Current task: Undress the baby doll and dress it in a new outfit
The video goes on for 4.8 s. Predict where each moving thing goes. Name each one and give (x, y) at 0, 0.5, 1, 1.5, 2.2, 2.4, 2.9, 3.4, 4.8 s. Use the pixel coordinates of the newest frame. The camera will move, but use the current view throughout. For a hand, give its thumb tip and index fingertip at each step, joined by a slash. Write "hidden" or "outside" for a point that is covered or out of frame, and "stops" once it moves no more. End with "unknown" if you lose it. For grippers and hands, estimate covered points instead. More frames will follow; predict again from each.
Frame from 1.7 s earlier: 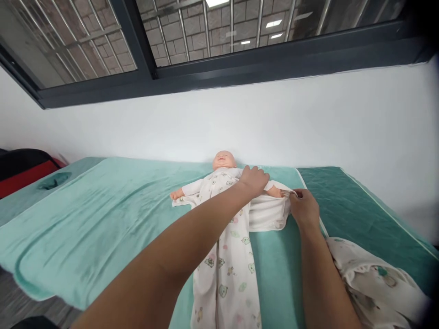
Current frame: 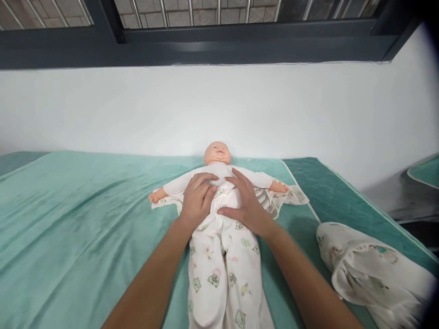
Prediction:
white printed baby pants: (223, 256) (226, 260) (227, 268) (227, 274) (225, 255) (226, 260) (228, 273) (228, 262) (235, 327)
left hand: (213, 187)/(213, 194) (204, 190)/(202, 200) (193, 222)/(192, 221) (199, 236)/(196, 224) (203, 215)/(201, 212) (204, 238)/(201, 235) (200, 237)/(200, 235) (202, 232)/(201, 225) outside
right hand: (220, 212)/(227, 180) (237, 200)/(243, 195) (261, 204)/(262, 216) (248, 236)/(250, 225) (243, 212)/(248, 214) (245, 214)/(249, 213) (246, 249)/(257, 255) (239, 248)/(245, 240) outside

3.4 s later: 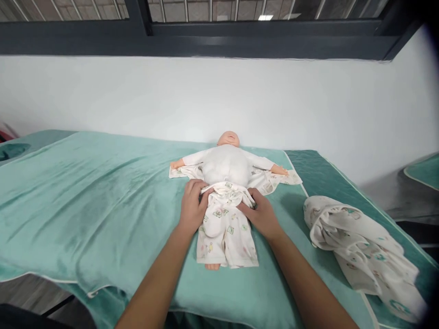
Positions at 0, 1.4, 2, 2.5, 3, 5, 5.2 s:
baby doll with white cloth body: (227, 171) (227, 171) (227, 171) (227, 171) (227, 171) (225, 171) (192, 161)
white printed baby pants: (227, 224) (231, 293) hidden outside (209, 255) (124, 208) (124, 208)
left hand: (210, 189)/(209, 187) (212, 318)/(203, 305) unknown
right hand: (237, 202)/(243, 201) (245, 303)/(242, 269) unknown

